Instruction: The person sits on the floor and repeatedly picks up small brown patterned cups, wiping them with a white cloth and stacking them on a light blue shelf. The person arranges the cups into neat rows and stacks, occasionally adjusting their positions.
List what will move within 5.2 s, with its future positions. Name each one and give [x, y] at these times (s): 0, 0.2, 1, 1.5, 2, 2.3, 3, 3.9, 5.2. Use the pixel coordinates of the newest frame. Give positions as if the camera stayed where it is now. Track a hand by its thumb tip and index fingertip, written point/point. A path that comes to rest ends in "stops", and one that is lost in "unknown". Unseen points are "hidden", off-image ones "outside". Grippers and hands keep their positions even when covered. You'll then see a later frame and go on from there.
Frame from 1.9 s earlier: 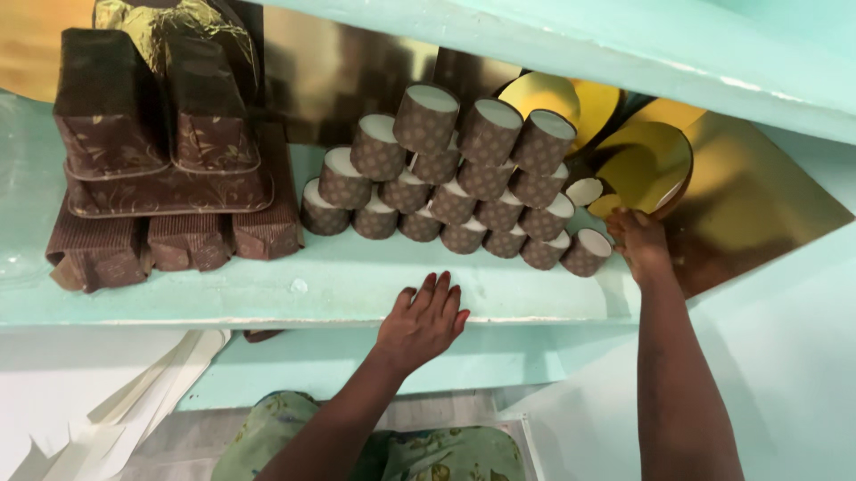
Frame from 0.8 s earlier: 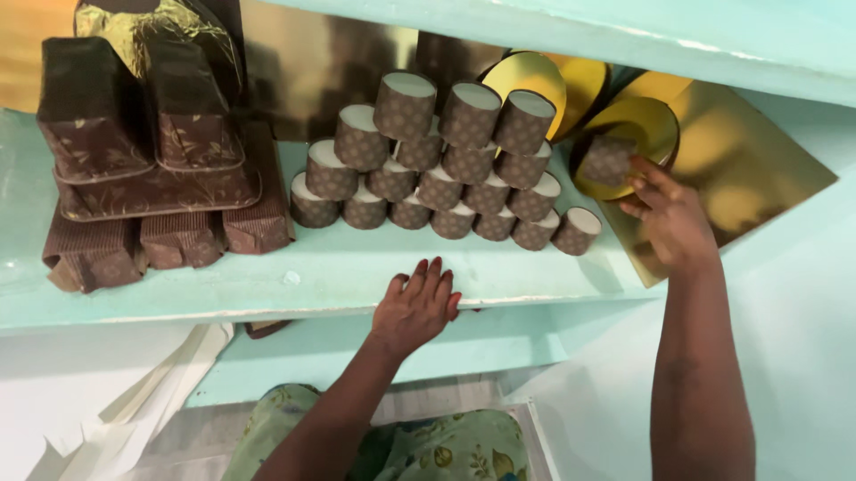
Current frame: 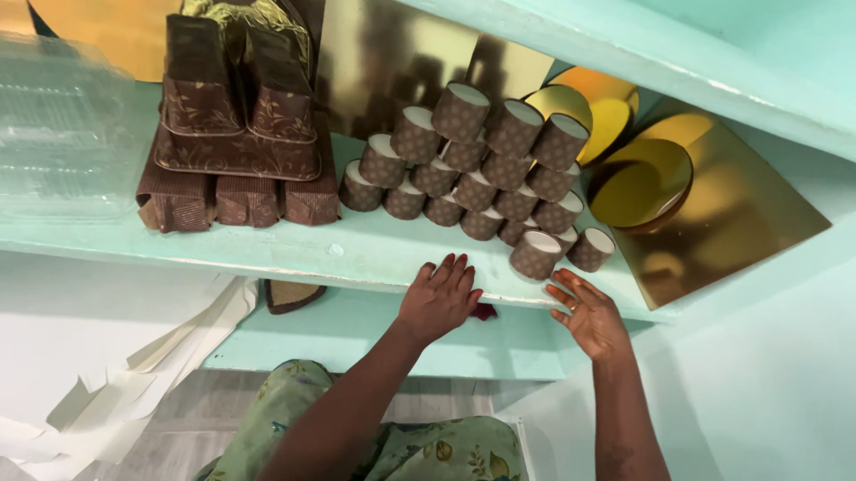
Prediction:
brown patterned paper cup: [535, 254] [535, 254] [628, 264] [605, 218] [612, 221] stops
brown patterned paper cup: [514, 128] [514, 128] [514, 128] [514, 128] [514, 128] [514, 128] [514, 128] [514, 128] [562, 129]
brown patterned paper cup: [559, 140] [559, 140] [559, 140] [559, 140] [559, 140] [559, 140] [559, 140] [559, 140] [604, 152]
left hand: [476, 291]/[465, 268] [476, 292]/[465, 270] [475, 292]/[465, 269] [476, 291]/[465, 267] [475, 289]/[463, 265] [467, 291]/[458, 267] [466, 283]/[460, 265] [394, 177]/[339, 142] [544, 200]/[507, 161]
right hand: [577, 279]/[563, 272] [559, 285]/[586, 265] [621, 266]/[652, 259] [590, 223]/[625, 205] [611, 239]/[632, 236] [621, 245]/[634, 244] [601, 254]/[609, 249] [605, 250]/[608, 249] [597, 242]/[636, 239]

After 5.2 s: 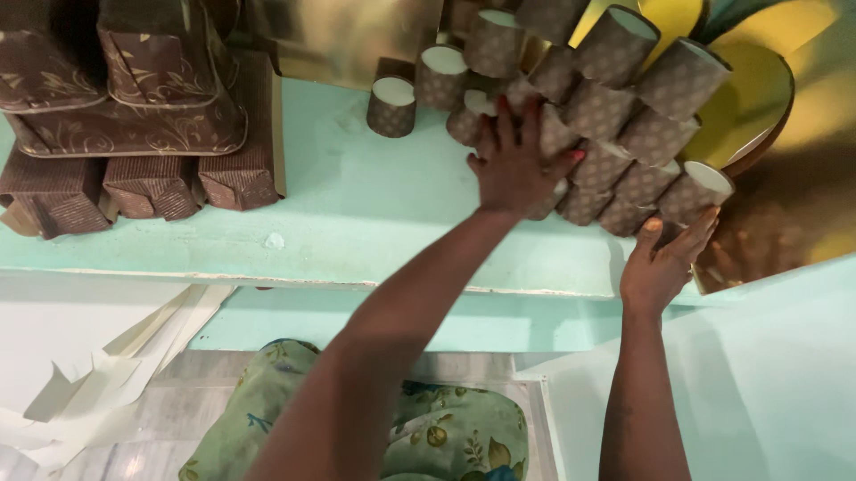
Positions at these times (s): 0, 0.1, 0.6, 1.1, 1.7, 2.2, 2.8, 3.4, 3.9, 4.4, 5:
brown patterned paper cup: hidden hidden [535, 208] [535, 208] [535, 208] [556, 240] [588, 274] [322, 177] [321, 176] [321, 176] [312, 174]
brown patterned paper cup: [441, 76] [441, 76] [441, 76] [441, 76] [503, 109] [498, 120] stops
brown patterned paper cup: [392, 106] [392, 106] [392, 106] [399, 95] [464, 123] [449, 138] stops
brown patterned paper cup: [615, 45] [628, 41] [585, 59] [544, 76] stops
brown patterned paper cup: [682, 79] [694, 70] [627, 108] stops
left hand: [581, 156]/[532, 98] [593, 153]/[551, 100] [538, 139]/[524, 88] [406, 65]/[361, 50] [502, 139]/[472, 76] [553, 275]/[575, 218] [558, 281]/[571, 275] [332, 178]/[335, 173] [490, 256]/[493, 229] outside [353, 230]/[349, 200]
right hand: [654, 216]/[718, 210] [653, 217]/[718, 208] [657, 218]/[705, 207] [666, 221]/[715, 211] [676, 225]/[720, 216] [667, 217]/[711, 208] [670, 220]/[707, 212] [671, 225]/[711, 218] [673, 224]/[714, 218] [674, 222]/[710, 221] [673, 229]/[716, 226]

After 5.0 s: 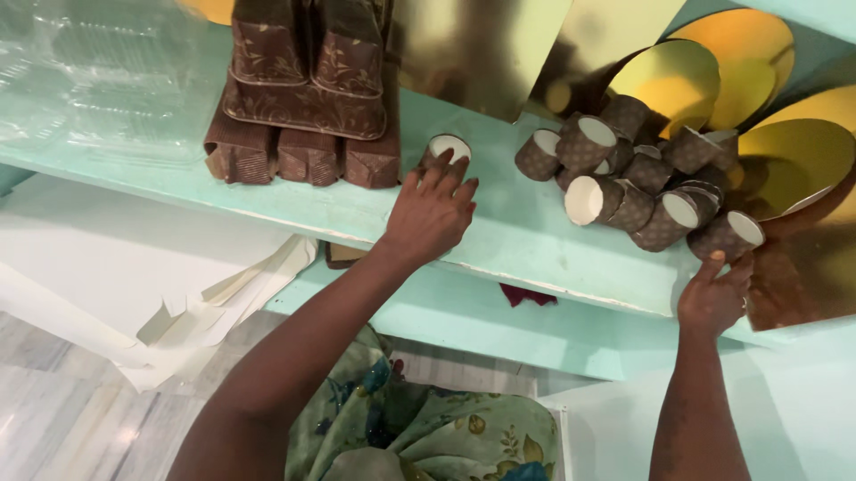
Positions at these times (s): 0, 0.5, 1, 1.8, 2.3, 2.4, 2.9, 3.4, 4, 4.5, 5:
brown patterned paper cup: [586, 142] [586, 142] [609, 132] [487, 174] [478, 172] stops
brown patterned paper cup: [539, 155] [539, 155] [539, 155] [539, 155] [539, 155] [539, 155] [539, 155] [551, 145] [458, 120] [444, 119] [444, 119]
brown patterned paper cup: [593, 200] [593, 200] [593, 200] [593, 200] [593, 200] [593, 200] [593, 200] [593, 200] [593, 200] [606, 201] [570, 171]
left hand: [471, 205]/[472, 180] [469, 215]/[457, 204] [467, 209]/[456, 217] stops
right hand: [716, 252]/[750, 256] [643, 188]/[692, 167] [593, 129]/[630, 108] [501, 148]/[522, 117] [445, 157]/[465, 116] [460, 146]/[482, 104] [497, 153]/[509, 128] [571, 150]/[574, 150] [509, 134]/[499, 130] [613, 191]/[633, 159] [602, 169]/[597, 148]

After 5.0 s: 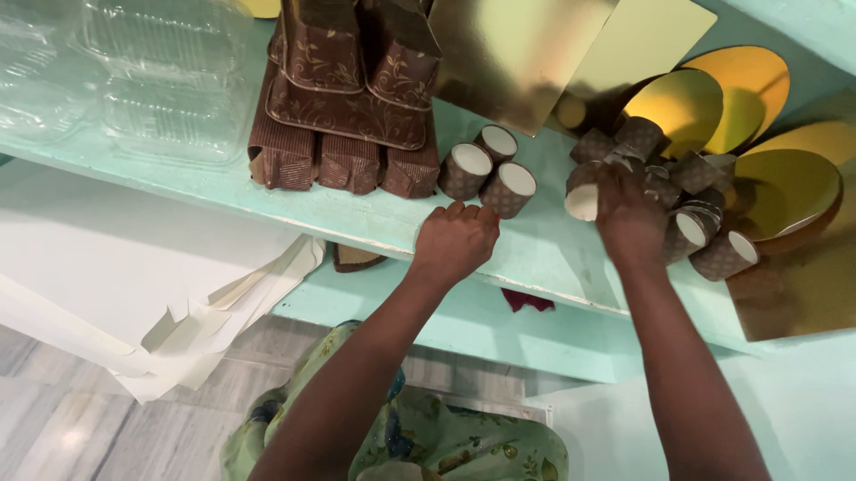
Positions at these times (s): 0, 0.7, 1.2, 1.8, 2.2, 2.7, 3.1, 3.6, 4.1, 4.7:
brown patterned paper cup: [586, 194] [580, 243] [572, 244] [568, 240] [558, 161] [506, 142] stops
brown patterned paper cup: [632, 219] [632, 219] [632, 219] [632, 219] [632, 219] [632, 219] [622, 215] [611, 227] [585, 213] [568, 211]
right hand: [608, 193]/[604, 173] [585, 264]/[596, 246] [574, 234]/[592, 221] [570, 240]/[600, 222] [554, 166]/[586, 152] [523, 136]/[548, 122] [630, 207]/[644, 202] [609, 237]/[629, 216] [606, 226]/[618, 209] [559, 220]/[586, 197]

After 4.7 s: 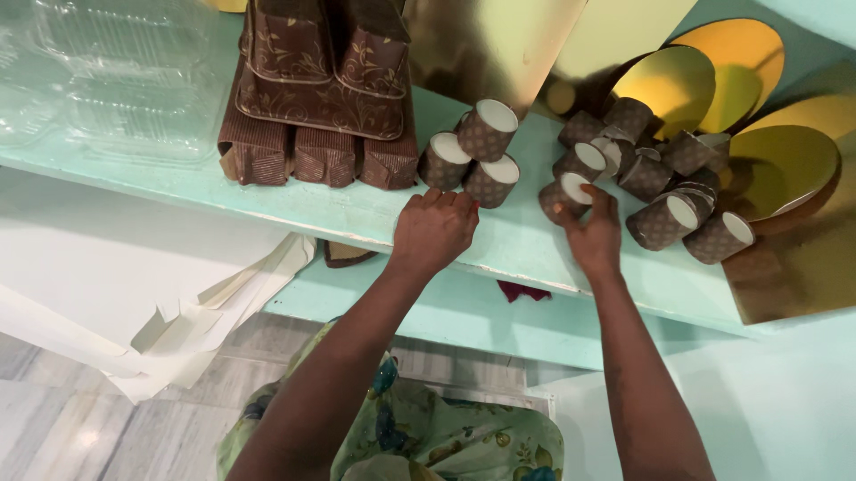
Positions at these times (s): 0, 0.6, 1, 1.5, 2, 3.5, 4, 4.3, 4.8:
brown patterned paper cup: [564, 198] [540, 193] [540, 193] [536, 196] [544, 178] [544, 163] stops
brown patterned paper cup: [579, 163] [577, 163] [604, 190] hidden hidden [564, 202] stops
brown patterned paper cup: [663, 220] [663, 220] [663, 220] [663, 220] [663, 220] [654, 224] [606, 177] [590, 174] [592, 175]
brown patterned paper cup: [693, 203] [693, 203] [693, 203] [693, 203] [693, 203] [693, 203] [693, 203] [693, 203] [668, 210]
right hand: [556, 207]/[584, 182] [585, 170]/[586, 162] [627, 199]/[621, 196] [546, 196]/[552, 190] [554, 184]/[561, 180] [663, 225]/[669, 225] [615, 183]/[616, 183] [615, 178]/[610, 171] [666, 216]/[693, 199]

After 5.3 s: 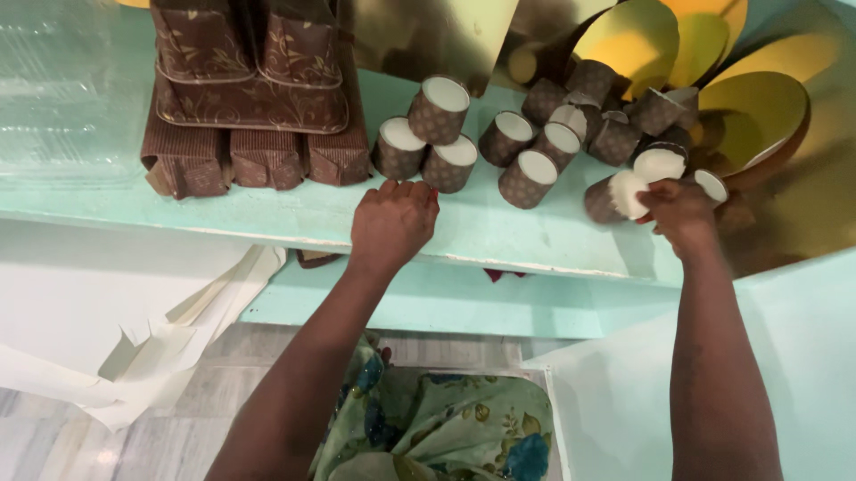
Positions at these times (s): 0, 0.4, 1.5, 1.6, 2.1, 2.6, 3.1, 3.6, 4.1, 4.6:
brown patterned paper cup: [615, 198] [594, 215] [583, 214] [583, 214] [612, 165] [539, 107] [539, 125] stops
brown patterned paper cup: [659, 162] [659, 162] [659, 162] [659, 162] [659, 162] [659, 162] [659, 162] [659, 162] [629, 159] [630, 211]
right hand: [640, 197]/[644, 197] [584, 235]/[645, 186] [619, 225]/[613, 170] [614, 206]/[648, 154] [603, 167]/[637, 130] [517, 124]/[551, 78] [636, 121]/[633, 120] [579, 137]/[596, 138] [632, 162]/[631, 160] [643, 231]/[656, 203]

